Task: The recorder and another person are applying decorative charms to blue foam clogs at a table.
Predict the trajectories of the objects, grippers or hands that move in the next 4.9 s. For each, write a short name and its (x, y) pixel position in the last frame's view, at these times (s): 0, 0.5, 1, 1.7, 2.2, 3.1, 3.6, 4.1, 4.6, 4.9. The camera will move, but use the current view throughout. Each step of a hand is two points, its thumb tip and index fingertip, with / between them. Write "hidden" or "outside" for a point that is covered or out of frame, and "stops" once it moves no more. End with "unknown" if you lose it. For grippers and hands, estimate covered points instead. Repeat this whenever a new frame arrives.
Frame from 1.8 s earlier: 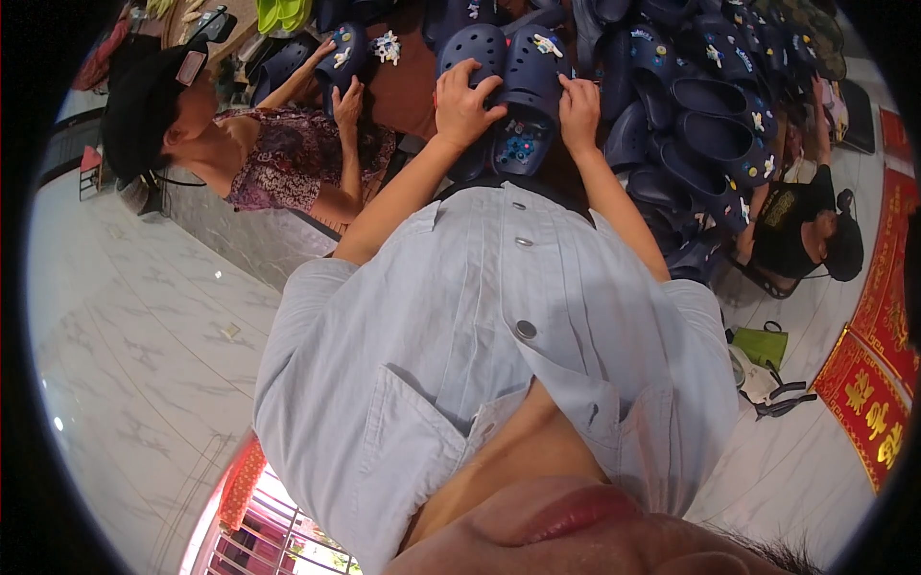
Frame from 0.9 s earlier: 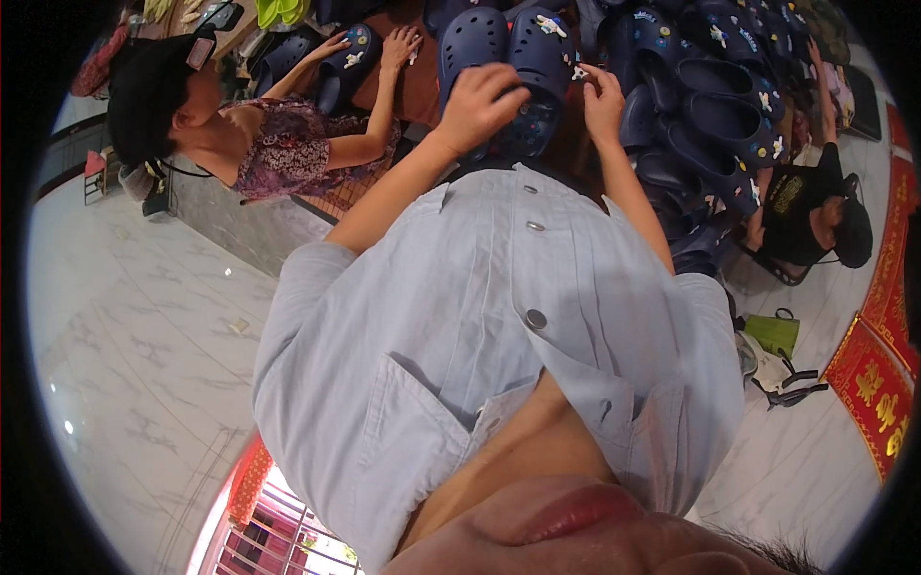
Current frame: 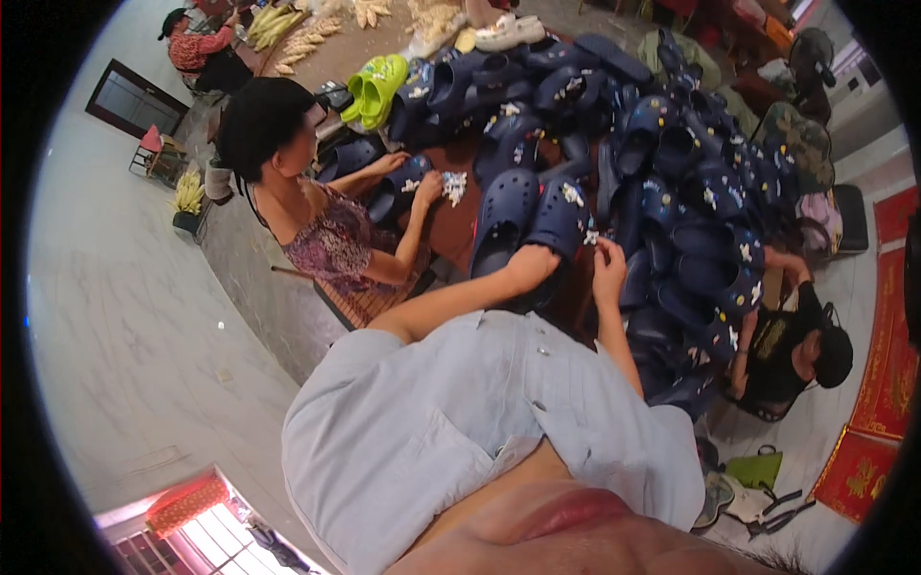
small blue shoe charm: hidden hidden hidden hidden hidden (483, 245) (474, 238) (488, 170) (516, 172) (520, 174)
left hand: (547, 268)/(548, 265) (544, 265)/(544, 264) (537, 263)/(540, 258) (554, 263)/(555, 260) (552, 278)/(558, 271) (483, 252)/(477, 244) (474, 244)/(474, 239) (488, 175)/(486, 173) (516, 176)/(512, 166) (518, 177)/(516, 171)
right hand: (601, 251)/(601, 241) (597, 244)/(594, 232) (594, 250)/(589, 238) (597, 252)/(594, 239) (589, 275)/(587, 261) (523, 246)/(516, 228) stops

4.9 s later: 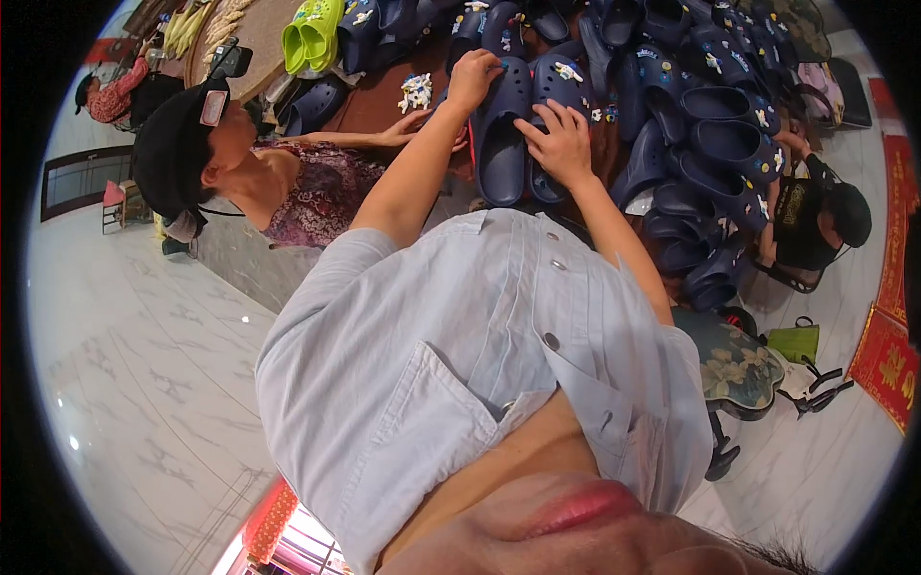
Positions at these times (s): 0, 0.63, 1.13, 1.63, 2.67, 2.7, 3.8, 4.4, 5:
left hand: (501, 70)/(498, 64) (500, 77)/(499, 73) (493, 79)/(503, 72) (478, 124)/(487, 111) (557, 167)/(566, 158) (557, 167)/(566, 158) (559, 180)/(566, 171) (558, 159)/(567, 147) (458, 103)/(461, 96)

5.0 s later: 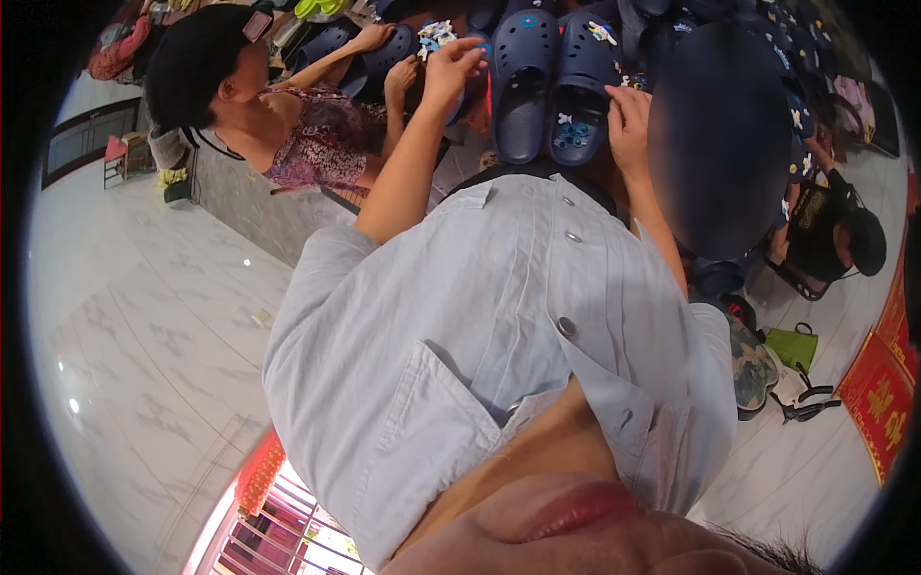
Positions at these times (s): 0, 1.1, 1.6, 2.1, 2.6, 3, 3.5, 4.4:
small blue shoe charm: (486, 50) (505, 48) stops
small white shoe charm: (564, 119) (564, 119) (564, 119) (564, 119) (564, 119) (574, 115) (586, 111) (556, 41)
left hand: (480, 52)/(484, 45) (503, 49)/(491, 47) (506, 51)/(492, 51) (482, 66)/(481, 58) (526, 105)/(531, 98) (533, 125)/(542, 117) (516, 118)/(522, 110) (507, 122)/(495, 91)
right hand: (617, 104)/(612, 90) (556, 90)/(561, 76) (554, 93)/(559, 78) (617, 89)/(616, 77) (586, 140)/(585, 131) (564, 123)/(563, 114) (590, 113)/(593, 106) (559, 41)/(556, 35)

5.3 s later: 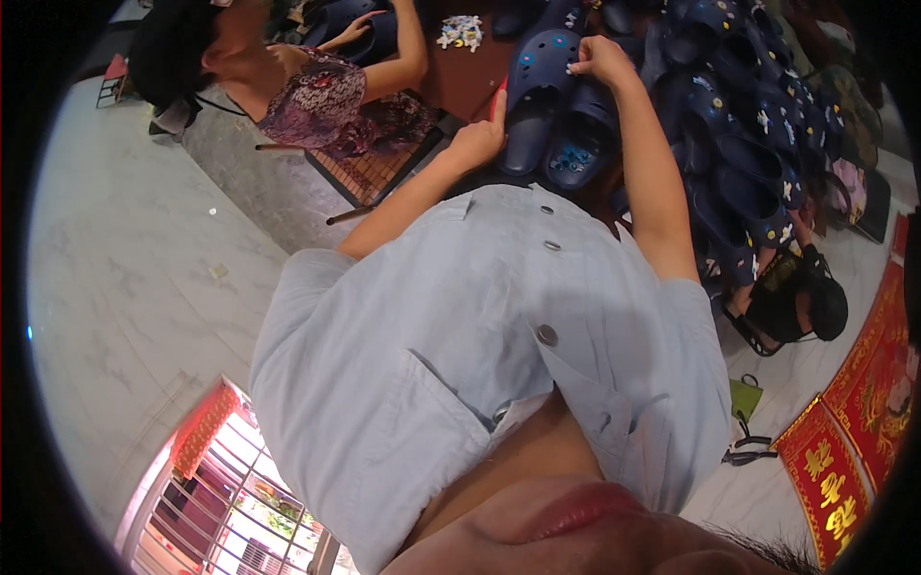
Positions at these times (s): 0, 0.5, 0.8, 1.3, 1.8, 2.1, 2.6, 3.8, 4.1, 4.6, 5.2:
small blue shoe charm: hidden hidden hidden hidden hidden hidden hidden (622, 86) (599, 69) stops
left hand: (505, 140)/(497, 92) (511, 142)/(503, 97) (514, 141)/(505, 94) (510, 142)/(507, 88) (535, 141)/(550, 127) (563, 135)/(581, 121) stops
right hand: (573, 72)/(586, 63) (582, 78)/(593, 67) (580, 74)/(593, 64) (622, 81)/(629, 78) (636, 163)/(640, 164) (622, 165)/(627, 163) (579, 173)/(577, 161) (628, 92)/(632, 90) (601, 71)/(608, 69) (606, 85)/(603, 79) (630, 93)/(620, 79)

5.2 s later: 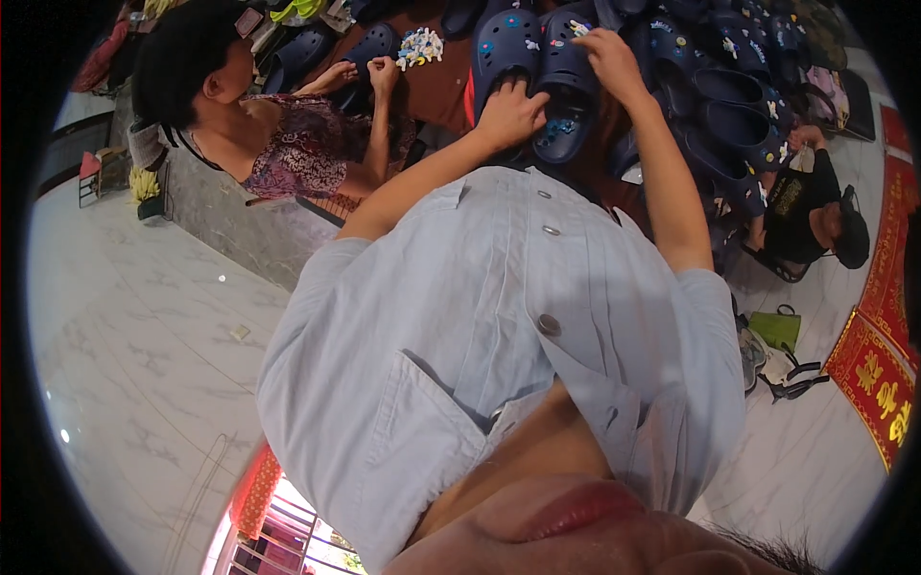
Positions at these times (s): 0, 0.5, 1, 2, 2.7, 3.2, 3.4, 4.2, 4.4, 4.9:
handful of blue shoe charms: (557, 131) hidden hidden hidden hidden hidden (506, 134) (516, 129) (513, 128) hidden
small blue shoe charm: hidden hidden hidden hidden hidden hidden hidden (534, 120) (583, 101) (610, 96)
left hand: (542, 112)/(546, 99) (539, 115)/(543, 99) (541, 113)/(544, 98) (539, 109)/(545, 94) (517, 96)/(524, 86) (508, 95)/(526, 106) (500, 99)/(520, 108) (523, 101)/(535, 112) (526, 107)/(540, 117) (531, 121)/(540, 123)
right hand: (590, 54)/(575, 43) (558, 121)/(556, 93) (552, 122)/(556, 118) (549, 149)/(533, 129) (549, 128)/(546, 116) (503, 139)/(499, 124) (520, 131)/(511, 113) (538, 128)/(538, 114) (590, 106)/(594, 91) (609, 103)/(616, 97)

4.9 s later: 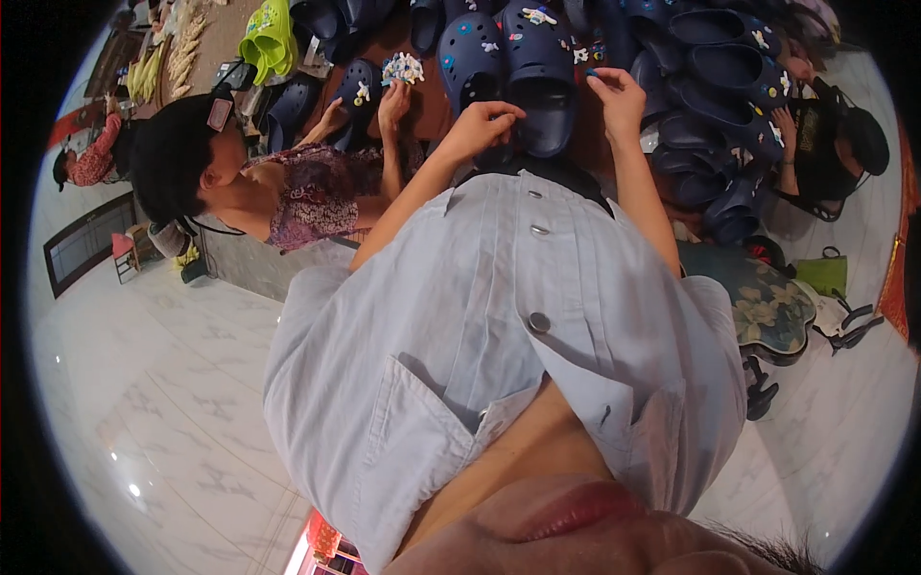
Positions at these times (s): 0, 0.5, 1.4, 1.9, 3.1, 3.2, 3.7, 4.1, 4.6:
navy foam clog with small charms: (473, 75) (473, 75) (473, 75) (473, 75) (491, 78) (496, 77) (517, 80) (626, 84) (770, 217)
navy foam clog with large white charm: (540, 78) (540, 78) (540, 78) (540, 78) (540, 78) (540, 78) (572, 47) (689, 68) (736, 206)
small blue shoe charm: (590, 73) (564, 62) (562, 64) hidden hidden hidden hidden hidden hidden
left hand: (516, 120)/(527, 119) (505, 103)/(491, 99) (515, 107)/(499, 115) (486, 116)/(490, 113) (472, 99)/(469, 81) (482, 113)/(481, 96) (475, 112)/(482, 107) (480, 88)/(487, 92) (507, 78)/(522, 70)
right hand: (591, 80)/(597, 72) (568, 68)/(572, 61) (582, 74)/(570, 65) (568, 122)/(556, 111) (517, 81)/(525, 55) (510, 88)/(526, 54) (542, 66)/(541, 56) (658, 104)/(665, 85) (764, 233)/(770, 238)

